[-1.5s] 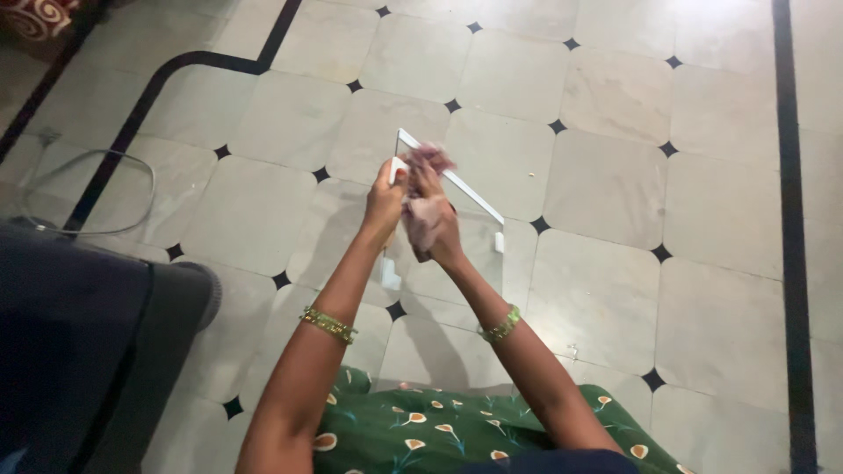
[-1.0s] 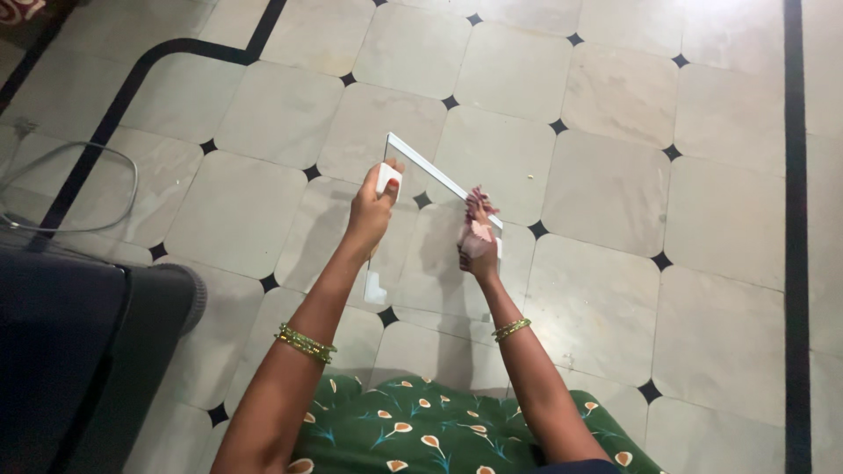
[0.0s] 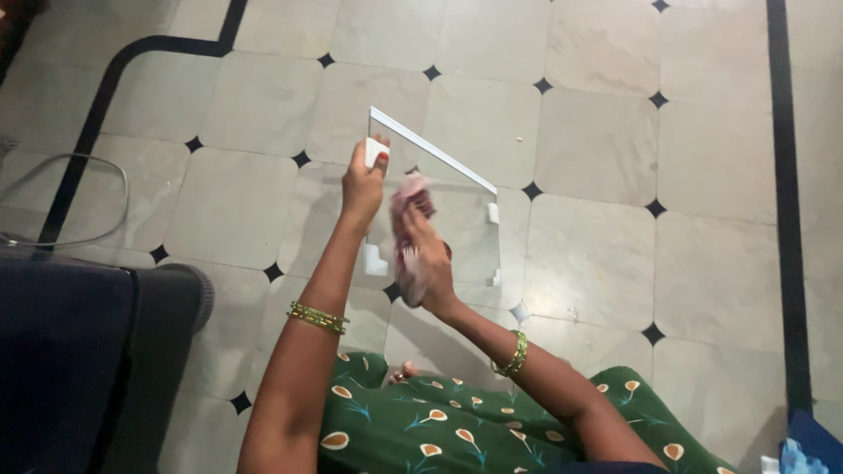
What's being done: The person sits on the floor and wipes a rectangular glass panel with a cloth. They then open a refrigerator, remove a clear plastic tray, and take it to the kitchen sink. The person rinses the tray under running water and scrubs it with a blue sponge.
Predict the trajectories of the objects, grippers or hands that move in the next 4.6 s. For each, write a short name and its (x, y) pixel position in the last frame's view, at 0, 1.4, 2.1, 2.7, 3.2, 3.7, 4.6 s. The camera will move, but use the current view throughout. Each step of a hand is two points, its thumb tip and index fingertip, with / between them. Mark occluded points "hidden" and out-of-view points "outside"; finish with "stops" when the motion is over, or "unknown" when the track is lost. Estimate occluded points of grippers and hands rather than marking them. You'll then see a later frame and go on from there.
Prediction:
maroon striped cloth: (414, 234) (432, 246) (445, 260) (441, 200) (476, 210) (474, 221) (521, 210)
right hand: (414, 254)/(418, 220) (437, 240)/(434, 231) (454, 267)/(437, 250) (434, 206)/(438, 186) (479, 171)/(472, 165) (490, 198)/(476, 179) (541, 206)/(531, 193)

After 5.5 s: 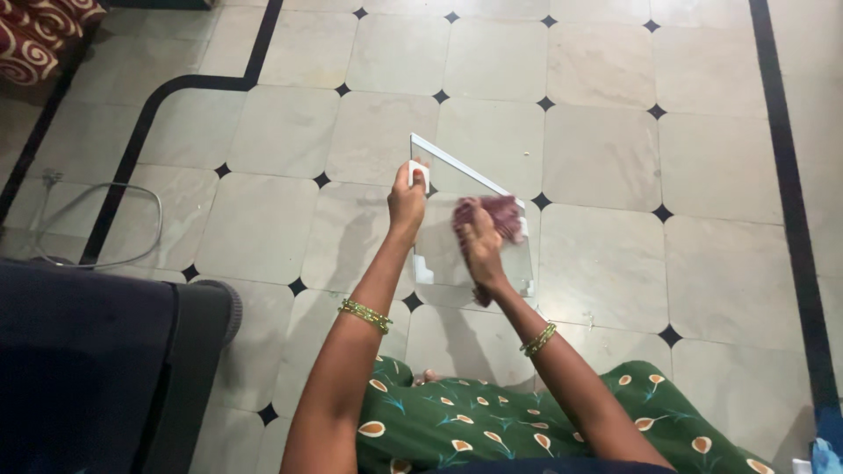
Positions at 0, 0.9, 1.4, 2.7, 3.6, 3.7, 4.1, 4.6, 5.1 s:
maroon striped cloth: (485, 229) (474, 204) (467, 184) (530, 284) (441, 253) (442, 258) (450, 244) (447, 179) (519, 242)
left hand: (420, 171)/(419, 160) (429, 172)/(425, 162) (428, 173)/(420, 162) (427, 178)/(415, 165) (421, 173)/(419, 165) (422, 173)/(420, 164) (417, 171)/(421, 163) (408, 169)/(422, 164) (422, 202)/(410, 178)
right hand: (469, 227)/(475, 201) (454, 191)/(458, 172) (447, 172)/(450, 154) (524, 263)/(536, 265) (435, 297)/(431, 281) (437, 302)/(432, 282) (444, 275)/(442, 241) (424, 184)/(422, 155) (501, 212)/(508, 195)

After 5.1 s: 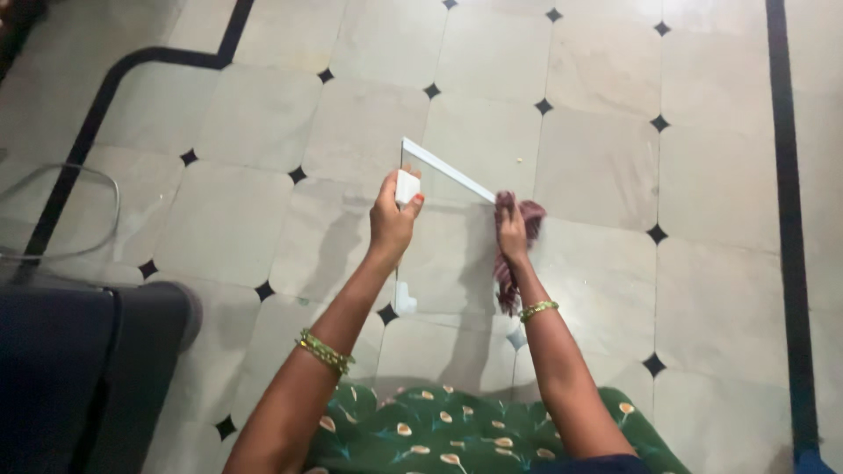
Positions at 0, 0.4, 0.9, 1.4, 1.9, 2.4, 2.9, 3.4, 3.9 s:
glass shelf with white trim: (456, 253) (465, 244) (472, 244) (464, 250) (466, 216) (483, 234) (475, 221) (469, 226) (471, 215)
maroon striped cloth: (516, 241) (531, 277) (464, 197) (486, 271) (511, 234) (543, 214) (563, 190) (482, 204) (481, 182)
left hand: (418, 196)/(407, 169) (428, 181)/(415, 156) (428, 170)/(422, 151) (430, 176)/(417, 154) (413, 149)/(408, 132) (445, 217)/(423, 200) (433, 201)/(417, 194) (435, 195)/(423, 203) (424, 188)/(419, 192)
right hand: (500, 208)/(509, 190) (520, 252)/(532, 239) (449, 223)/(453, 197) (454, 287)/(477, 255) (514, 225)/(526, 220) (542, 211)/(560, 182) (567, 170)/(591, 164) (495, 173)/(492, 159) (456, 189)/(464, 160)

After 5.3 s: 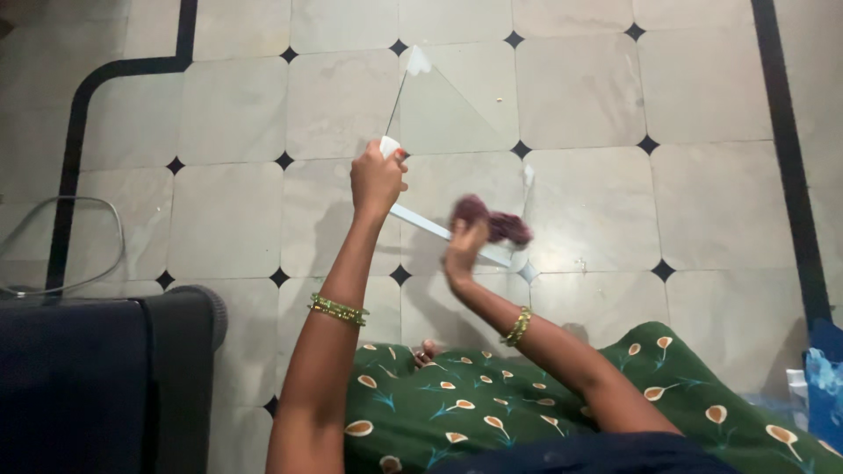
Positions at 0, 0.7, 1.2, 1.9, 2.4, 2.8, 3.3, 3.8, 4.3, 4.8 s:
glass shelf with white trim: (457, 165) (458, 171) (470, 173) (475, 177) (479, 176) (460, 167) (487, 153) outside outside outside
maroon striped cloth: (485, 221) (513, 246) (490, 189) (484, 98) (491, 196) (426, 298) (379, 286) stops
left hand: (397, 151)/(397, 157) (411, 146)/(407, 156) (421, 156)/(409, 152) (418, 157)/(411, 156) (420, 156)/(410, 155) (411, 148)/(404, 146) (395, 146)/(394, 142) (729, 280)/(726, 269) (786, 342)/(765, 310) (783, 348)/(757, 320)
right hand: (461, 219)/(470, 212) (485, 272)/(499, 255) (477, 207)/(477, 174) (467, 109)/(474, 76) (512, 209)/(501, 213) (435, 281)/(418, 273) (540, 263)/(544, 258) outside outside outside

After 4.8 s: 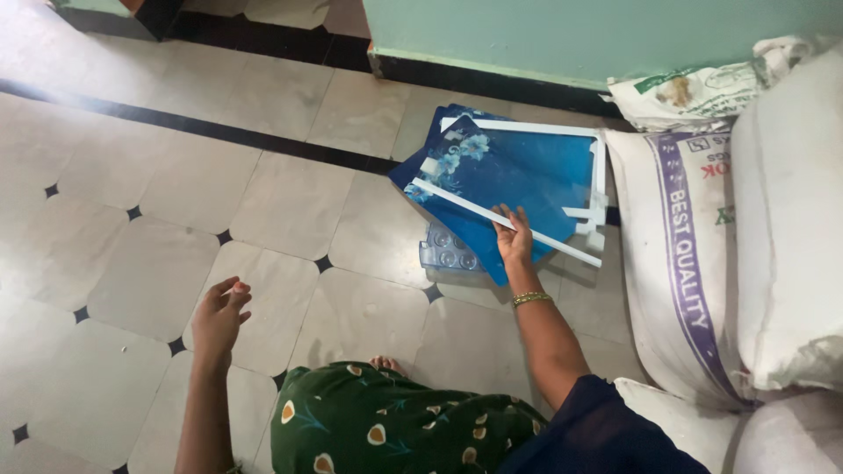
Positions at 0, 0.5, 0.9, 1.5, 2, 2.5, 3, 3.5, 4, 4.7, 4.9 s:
glass shelf with white trim: (516, 191) (516, 170) (514, 158) (511, 162) (511, 179) hidden hidden hidden hidden hidden hidden
left hand: (242, 282)/(238, 280) (252, 278)/(248, 275) (251, 297)/(247, 296) (226, 322)/(222, 320) (138, 383)/(139, 377) outside outside outside outside outside outside
right hand: (511, 210)/(520, 199) (514, 188)/(510, 188) (512, 181)/(504, 182) (503, 171)/(505, 177) (401, 167)/(398, 165) (66, 362)/(79, 356) outside outside outside outside outside

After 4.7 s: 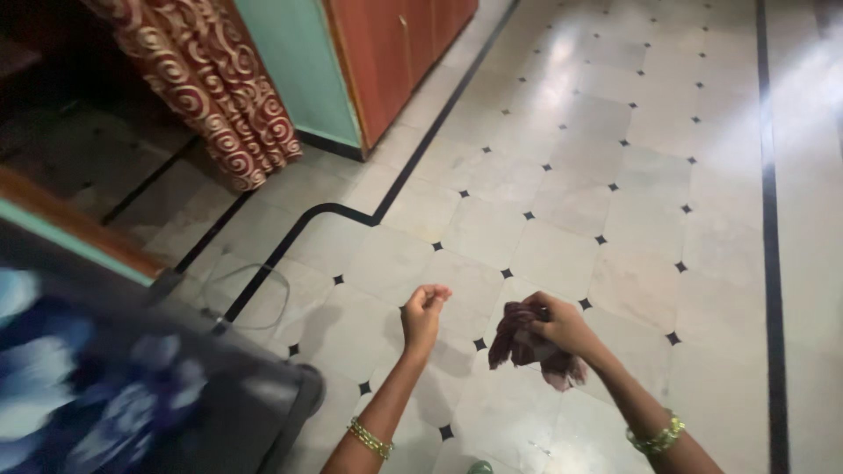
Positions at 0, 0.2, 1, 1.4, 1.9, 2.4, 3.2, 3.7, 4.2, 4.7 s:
maroon striped cloth: (529, 342) (505, 334) outside outside outside outside outside (528, 441) (438, 423) (392, 342)
dark blue floral refrigerator door: (105, 375) (105, 375) (105, 375) (192, 442) outside outside (332, 293) (387, 224) (430, 215) (412, 223)
left hand: (440, 294)/(444, 290) (418, 318)/(422, 312) outside outside outside outside outside/(459, 438) (544, 393)/(547, 381) (175, 468)/(163, 453) (120, 439)/(125, 437)
right hand: (528, 324)/(527, 305) (498, 336)/(489, 310) outside outside outside outside outside (468, 414)/(459, 391) (400, 358)/(402, 320) (392, 258)/(428, 209)

